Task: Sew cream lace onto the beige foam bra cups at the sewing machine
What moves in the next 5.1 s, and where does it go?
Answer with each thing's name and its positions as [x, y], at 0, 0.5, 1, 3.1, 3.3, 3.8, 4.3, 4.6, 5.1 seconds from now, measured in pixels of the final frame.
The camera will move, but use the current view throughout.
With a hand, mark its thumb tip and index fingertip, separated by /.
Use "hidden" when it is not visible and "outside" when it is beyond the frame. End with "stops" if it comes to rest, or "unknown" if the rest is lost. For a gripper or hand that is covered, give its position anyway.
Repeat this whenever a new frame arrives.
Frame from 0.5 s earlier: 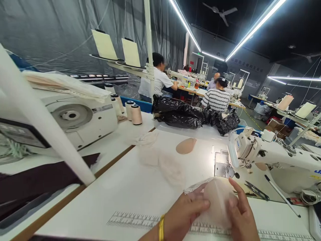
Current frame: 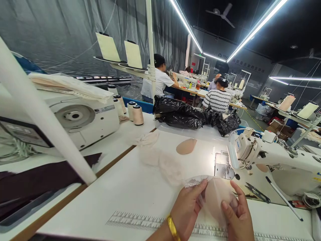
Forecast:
beige bra cup with cream lace: [216, 199] [217, 196] [221, 193] [226, 188] [227, 183] [227, 181] [222, 176] [224, 175] [226, 178]
left hand: [211, 178]/[214, 184] [217, 177]/[221, 181] [211, 202]/[211, 207] [212, 181]/[217, 183] [213, 178]/[216, 180] [211, 178]/[216, 179] [219, 188]/[214, 181] [213, 203]/[215, 186] [211, 180]/[220, 185]
right hand: [225, 200]/[231, 181] [225, 206]/[234, 183] [231, 183]/[224, 189] [240, 182]/[234, 183] [243, 176]/[236, 176] [242, 174]/[239, 179] [228, 185]/[227, 185] [239, 178]/[235, 182] [243, 189]/[238, 192]

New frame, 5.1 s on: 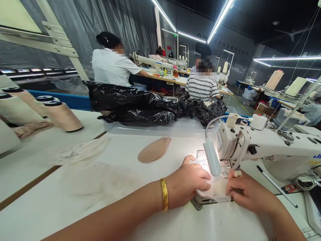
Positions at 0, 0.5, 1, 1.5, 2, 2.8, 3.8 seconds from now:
beige bra cup with cream lace: [212, 182] [211, 179] [211, 179] [211, 178] [211, 178] [208, 173] [201, 159]
left hand: [193, 188]/[204, 193] [195, 181]/[202, 185] [196, 182]/[200, 185] [195, 181]/[202, 184] [196, 184]/[203, 186] [205, 193]/[201, 194] [203, 192]/[204, 191]
right hand: [233, 191]/[227, 196] [222, 183]/[215, 177] [224, 183]/[216, 177] [229, 175]/[227, 175] [230, 175]/[227, 175] [223, 193]/[218, 199] [223, 183]/[216, 179]

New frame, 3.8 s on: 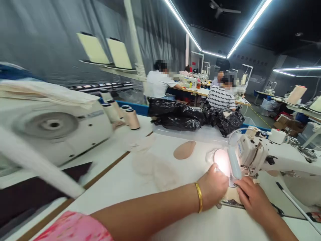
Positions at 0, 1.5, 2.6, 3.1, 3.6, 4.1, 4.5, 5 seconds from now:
beige bra cup with cream lace: [220, 163] [221, 156] stops
sheer cup piece with cream lace: [166, 175] outside [203, 219] [202, 232] [211, 186] [222, 187] [227, 186] [228, 187]
right hand: [240, 189]/[233, 184] [211, 210]/[208, 222] [220, 180]/[213, 189] [207, 200]/[208, 204] [232, 198]/[223, 197] [232, 191]/[225, 195] [239, 197]/[229, 201] [242, 198]/[231, 202]

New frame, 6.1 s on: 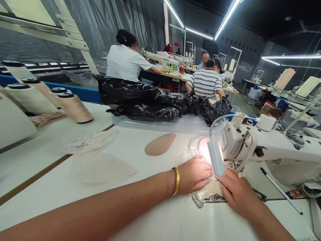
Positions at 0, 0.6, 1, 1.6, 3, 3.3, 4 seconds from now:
sheer cup piece with cream lace: [212, 179] [210, 170] [189, 209] [188, 234] hidden [204, 203] [209, 204]
left hand: [209, 180]/[209, 180] [201, 169]/[204, 172] [181, 239]/[192, 228] [177, 222]/[191, 207] unknown
right hand: [223, 184]/[214, 181] [222, 183]/[215, 184] [197, 218]/[205, 186] outside/[217, 198] unknown

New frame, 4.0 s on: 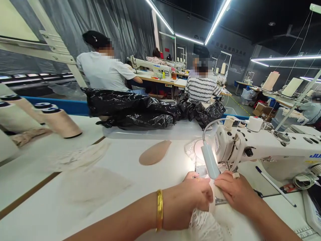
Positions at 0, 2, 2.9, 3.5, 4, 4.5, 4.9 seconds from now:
sheer cup piece with cream lace: [208, 208] [208, 191] [212, 186] [211, 184] [213, 183] stops
right hand: [223, 186]/[213, 189] [225, 194]/[216, 198] [228, 180]/[221, 180] [227, 183]/[217, 186] [228, 182]/[213, 172] [229, 176]/[223, 178] [229, 174]/[225, 176]

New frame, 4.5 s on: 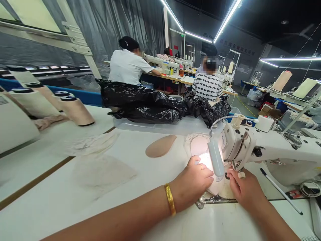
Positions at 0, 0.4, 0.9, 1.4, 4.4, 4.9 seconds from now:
sheer cup piece with cream lace: [216, 181] [216, 180] [214, 177] [213, 175] hidden hidden
black thread snips: [261, 197] [261, 197] [261, 197] [261, 197] [261, 197] [230, 196]
left hand: [200, 181]/[203, 188] [203, 181]/[205, 188] [203, 189]/[207, 191] [206, 184]/[204, 190] unknown
right hand: [233, 176]/[226, 176] [232, 173]/[228, 175] [231, 188]/[225, 194] [228, 187]/[219, 187] outside [238, 203]/[234, 209]

